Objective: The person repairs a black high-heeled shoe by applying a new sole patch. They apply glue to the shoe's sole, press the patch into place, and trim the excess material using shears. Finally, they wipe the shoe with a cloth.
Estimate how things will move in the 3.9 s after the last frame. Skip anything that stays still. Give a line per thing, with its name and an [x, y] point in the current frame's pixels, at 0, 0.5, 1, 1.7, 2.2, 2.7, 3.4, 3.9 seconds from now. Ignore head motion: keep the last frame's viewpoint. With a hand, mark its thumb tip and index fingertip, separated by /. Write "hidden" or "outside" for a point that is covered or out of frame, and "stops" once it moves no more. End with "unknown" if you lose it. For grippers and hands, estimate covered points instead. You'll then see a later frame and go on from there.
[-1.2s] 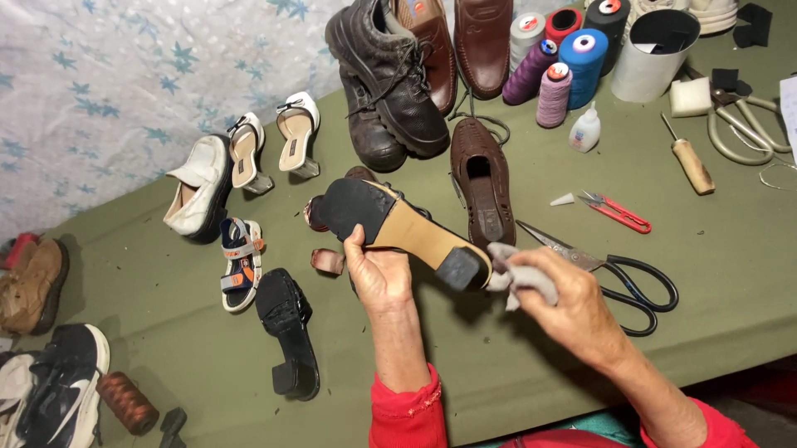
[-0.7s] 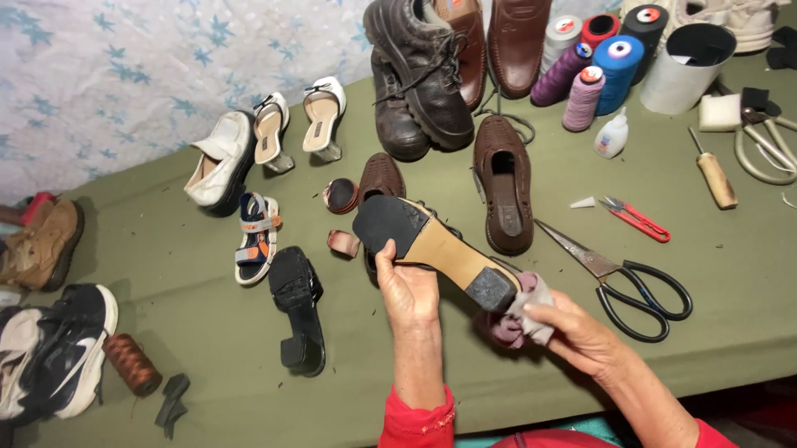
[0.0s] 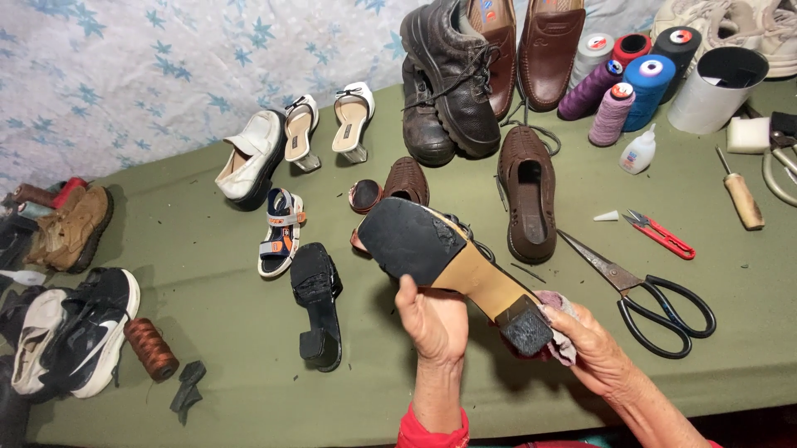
black high-heeled sandal with tan sole: [453, 265] [457, 277] [461, 296] [462, 303] [455, 296] [484, 292] [486, 290] [498, 320]
mauve wiping cloth: [553, 331] [562, 341] [536, 367] [545, 380] [566, 331] [525, 292] [537, 325] [523, 230]
left hand: [405, 277]/[419, 240] [400, 278]/[428, 227] [399, 279]/[397, 233] [422, 292]/[411, 237] [446, 277]/[425, 249] [477, 267]/[453, 238] [474, 256]/[464, 246] [493, 285]/[482, 270]
right hand: [545, 310]/[522, 304] [549, 304]/[524, 305] [548, 314]/[523, 314] [546, 325]/[531, 327] [563, 298]/[557, 298] [528, 307]/[514, 278] [536, 339]/[521, 307] [527, 246]/[528, 215]

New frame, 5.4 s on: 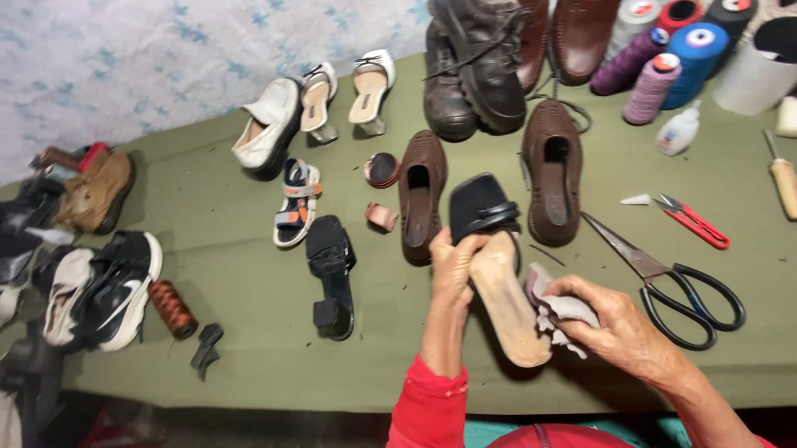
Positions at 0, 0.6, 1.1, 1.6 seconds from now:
mauve wiping cloth: [559, 311] [557, 316] [544, 308] [540, 205]
left hand: [487, 237]/[475, 226] [488, 236]/[478, 223] [485, 251]/[467, 222] [483, 258]/[472, 237]
right hand: [565, 323]/[549, 303] [557, 321]/[544, 307] [536, 318]/[529, 289] [531, 214]/[532, 186]

